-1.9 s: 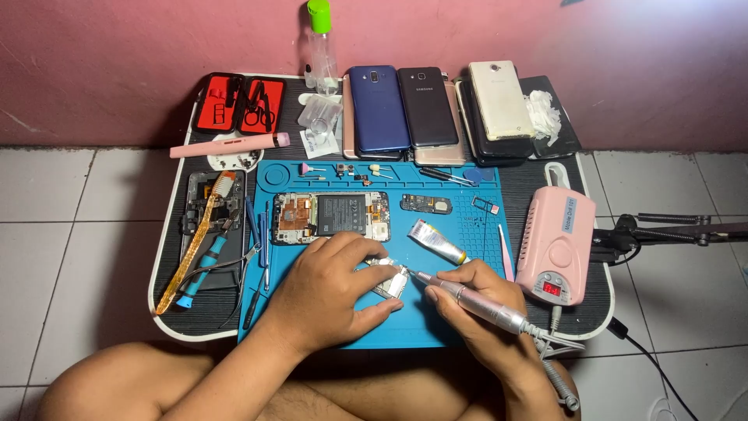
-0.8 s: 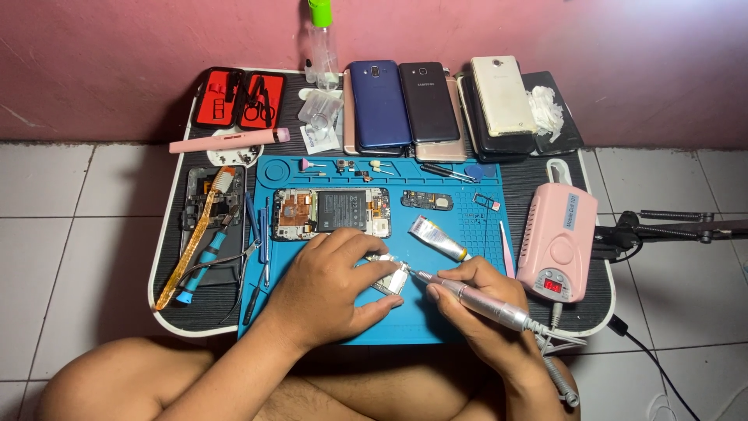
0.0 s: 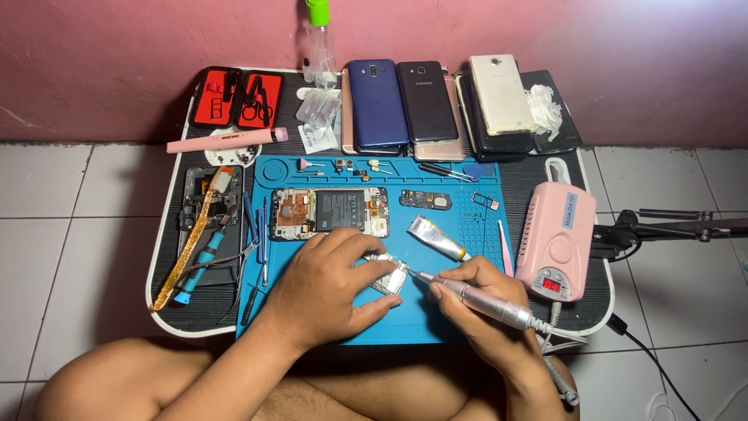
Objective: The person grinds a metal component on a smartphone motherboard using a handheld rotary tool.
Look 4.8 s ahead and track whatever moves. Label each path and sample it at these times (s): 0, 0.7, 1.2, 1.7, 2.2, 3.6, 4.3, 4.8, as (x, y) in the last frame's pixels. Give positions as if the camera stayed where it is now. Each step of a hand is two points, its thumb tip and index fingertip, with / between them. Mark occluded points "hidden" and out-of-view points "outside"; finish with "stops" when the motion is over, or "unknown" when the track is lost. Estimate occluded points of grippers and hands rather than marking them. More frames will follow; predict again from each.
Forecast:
silver-pink rotary tool handpiece: (483, 301) (481, 301) (483, 302) (485, 300) (495, 306) (488, 314) stops
smartphone motherboard with metal shields: (389, 274) (388, 275) (388, 275) (386, 279) (393, 283) (400, 268) stops
right hand: (436, 289)/(440, 283) (434, 290)/(436, 283) (433, 288)/(438, 282) (438, 284)/(444, 266) (443, 286)/(445, 274) (436, 297)/(441, 296) stops

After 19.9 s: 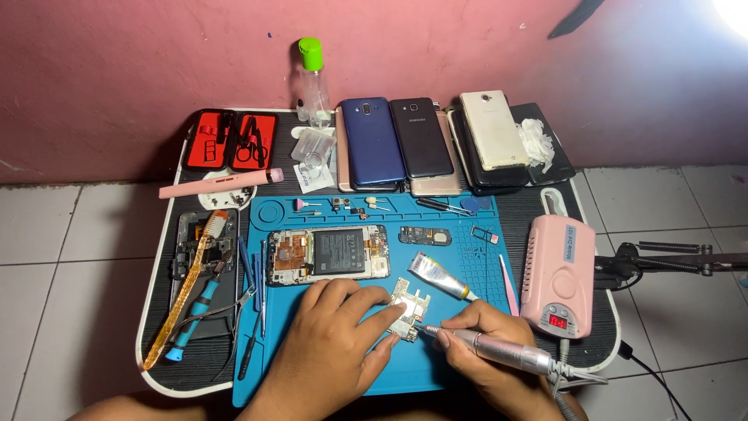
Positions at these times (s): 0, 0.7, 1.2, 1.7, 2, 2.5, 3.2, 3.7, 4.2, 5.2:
silver-pink rotary tool handpiece: (498, 349) (499, 347) (489, 360) stops
left hand: (398, 337)/(402, 308) (408, 343)/(409, 289) (406, 342)/(400, 273) stops
right hand: (440, 335)/(446, 337) (444, 335)/(442, 316) (430, 339)/(437, 334) stops

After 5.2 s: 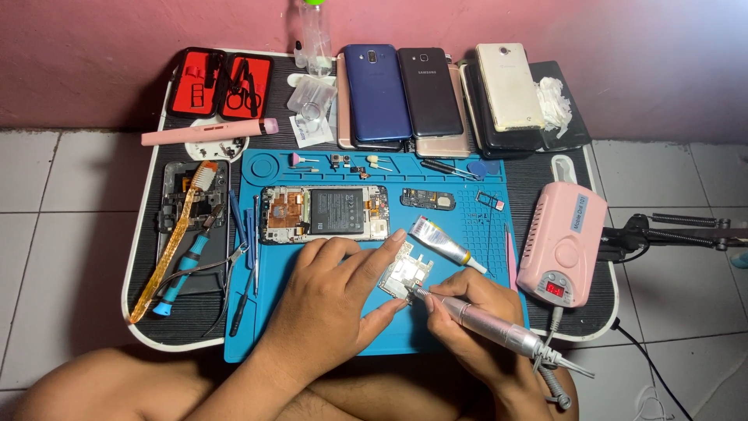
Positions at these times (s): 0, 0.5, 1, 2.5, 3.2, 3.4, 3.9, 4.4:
left hand: (403, 303)/(401, 235) (404, 304)/(401, 233) (403, 305)/(398, 234) (404, 303)/(399, 233) (404, 303)/(402, 261) (406, 303)/(400, 270) stops

